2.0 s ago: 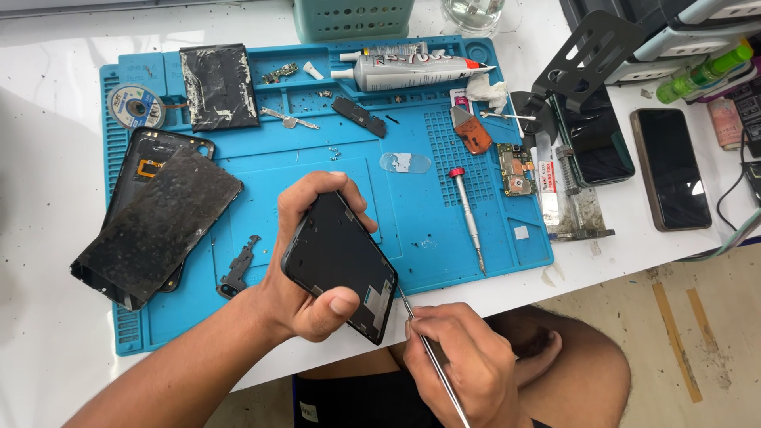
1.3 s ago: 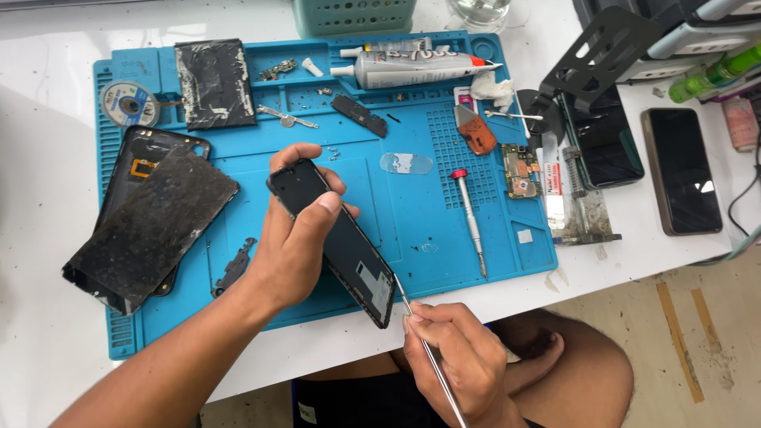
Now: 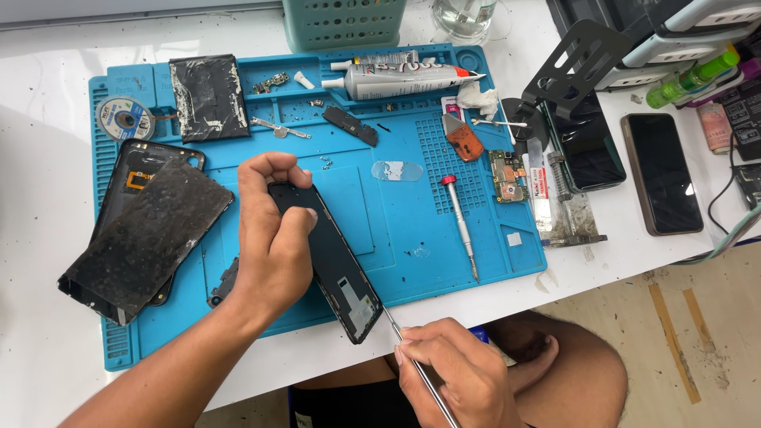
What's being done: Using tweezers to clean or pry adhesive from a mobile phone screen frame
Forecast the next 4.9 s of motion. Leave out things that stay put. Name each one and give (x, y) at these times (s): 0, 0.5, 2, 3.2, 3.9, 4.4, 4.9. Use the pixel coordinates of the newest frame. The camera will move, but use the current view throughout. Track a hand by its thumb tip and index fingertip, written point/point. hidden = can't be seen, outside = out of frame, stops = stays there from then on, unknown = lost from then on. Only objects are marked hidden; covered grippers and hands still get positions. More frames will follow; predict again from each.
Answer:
black phone screen frame: (329, 262) (334, 265) (330, 266) (337, 270) (337, 278) stops
metal tweezers: (424, 376) (422, 373) (421, 334) (413, 358) (416, 356) (420, 352) (408, 345)
left hand: (304, 215)/(295, 166) (308, 217)/(313, 173) (303, 221)/(290, 160) (317, 225)/(296, 157) (318, 233)/(316, 185) (315, 225)/(323, 198) (314, 224)/(325, 199)
right hand: (401, 353)/(403, 352) (400, 352)/(403, 355) (381, 307)/(385, 306) (395, 323)/(386, 311) (395, 328)/(388, 315) (397, 331)/(391, 316) (391, 322)/(381, 307)

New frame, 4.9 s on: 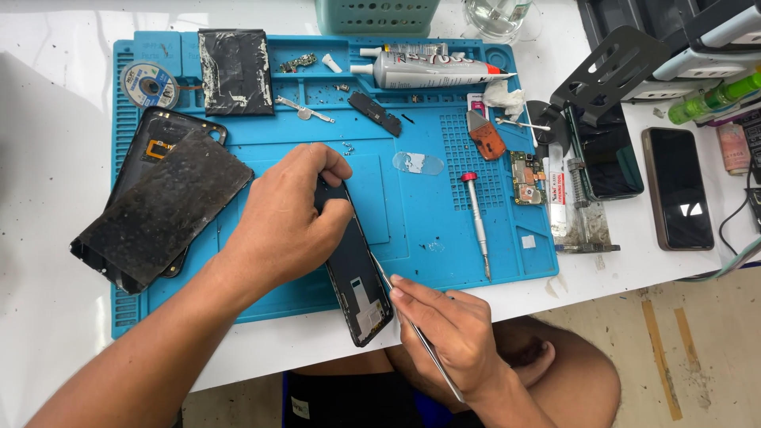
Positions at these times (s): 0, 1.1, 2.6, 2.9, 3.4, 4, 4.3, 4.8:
metal tweezers: (419, 332) (429, 332) (434, 339) (433, 339) (417, 325) (440, 335) stops
right hand: (402, 308)/(394, 291) (404, 313)/(398, 297) (412, 318)/(408, 305) (411, 317)/(407, 304) (397, 299)/(392, 285) (411, 315)/(411, 300) stops

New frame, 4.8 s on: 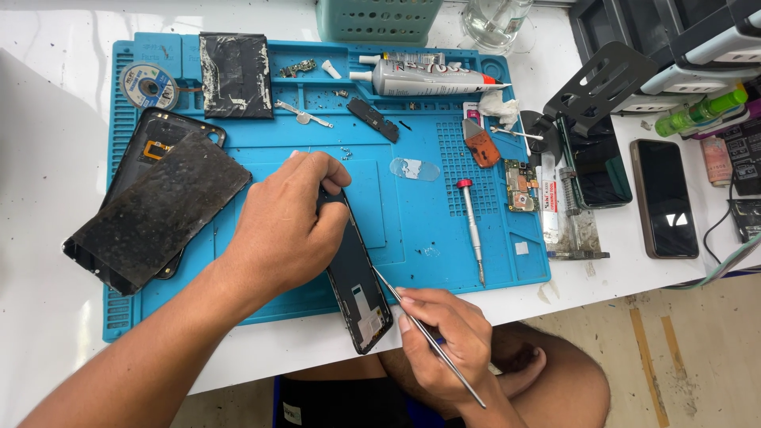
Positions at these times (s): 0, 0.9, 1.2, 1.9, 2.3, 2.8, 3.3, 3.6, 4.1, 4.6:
metal tweezers: (429, 338) (417, 334) (412, 337) (420, 333) (418, 333) (415, 334) (404, 326) (425, 318) (432, 311) (422, 321)
right hand: (403, 316)/(403, 302) (394, 310)/(393, 298) (385, 303)/(389, 298) (393, 303)/(397, 296) (392, 304)/(396, 296) (388, 303)/(391, 296) (380, 293)/(381, 289) (397, 295)/(399, 282) (407, 290)/(409, 280) (393, 296)/(395, 285)

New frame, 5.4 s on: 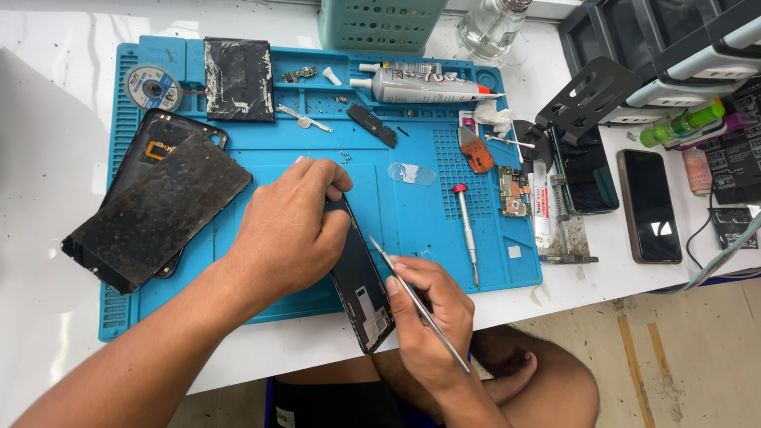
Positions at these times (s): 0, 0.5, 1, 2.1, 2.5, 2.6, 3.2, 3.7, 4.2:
black phone screen frame: (358, 273) (356, 275) (356, 274) (357, 274) (356, 278) (355, 278) (359, 294) (373, 319) (371, 326)
metal tweezers: (420, 306) (423, 318) (413, 323) (475, 325) (536, 370) (540, 381) (505, 404) (490, 404) (472, 296)
left hand: (329, 214)/(343, 193) (329, 214)/(343, 194) (329, 213)/(343, 193) (333, 214)/(348, 194) (328, 216)/(353, 196) (328, 215)/(354, 194) (328, 230)/(371, 201) (347, 256)/(387, 220) (347, 267)/(397, 232)
right hand: (391, 283)/(394, 271) (395, 291)/(396, 282) (387, 298)/(389, 286) (462, 310)/(445, 277) (498, 336)/(485, 310) (505, 355)/(481, 329) (516, 408)/(493, 375) (438, 379)/(399, 379) (418, 293)/(413, 292)

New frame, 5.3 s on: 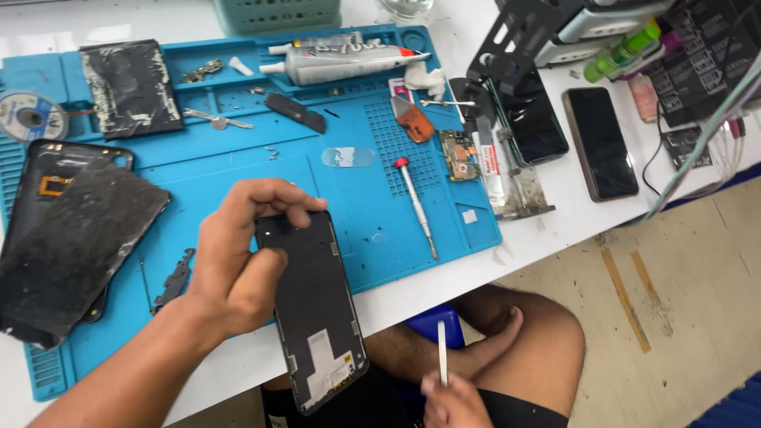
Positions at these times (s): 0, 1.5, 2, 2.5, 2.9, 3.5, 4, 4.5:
black phone screen frame: (312, 307) (319, 297) (326, 295) (338, 278) (347, 260) (307, 300) (297, 293) (329, 320)
metal tweezers: (442, 354) hidden hidden hidden (440, 326) (460, 325) (466, 298) (432, 312)
left hand: (264, 256)/(297, 201) (262, 235)/(285, 182) (265, 230)/(292, 181) (244, 204)/(288, 179) (338, 380)/(292, 206) (354, 324)/(296, 221) (353, 323)/(297, 241) (376, 346)/(318, 323)

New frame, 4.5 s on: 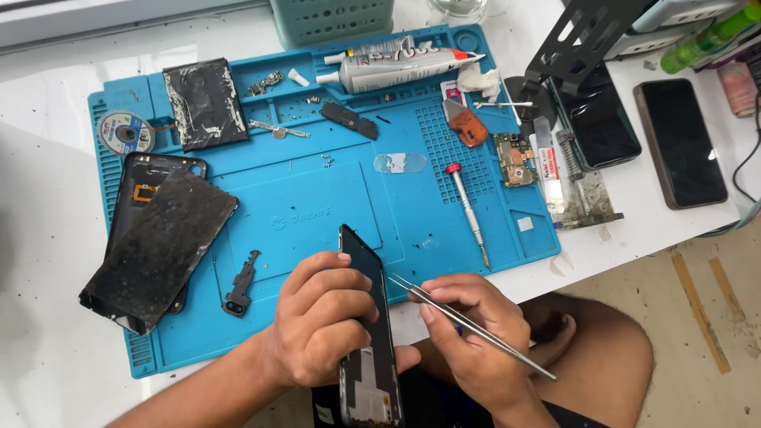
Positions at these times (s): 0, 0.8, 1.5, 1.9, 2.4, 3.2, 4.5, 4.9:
black phone screen frame: (369, 333) (372, 326) (346, 317) (322, 322) (322, 318) (323, 332) (313, 319) (314, 315)
metal tweezers: (473, 328) (460, 325) (443, 325) (466, 357) (456, 364) (465, 357) (461, 352) (458, 352)
left hand: (414, 362)/(358, 336) (404, 350)/(368, 350) (400, 343)/(338, 312) (369, 346)/(314, 285) (366, 333)/(315, 269) (368, 353)/(327, 294) (353, 333)/(310, 266) (350, 329)/(312, 261)
right hand: (428, 307)/(433, 297) (413, 300)/(418, 297) (406, 296)/(403, 291) (422, 326)/(420, 323) (419, 328)/(417, 328) (419, 330)/(423, 327) (418, 325)/(422, 322) (415, 326)/(420, 326)

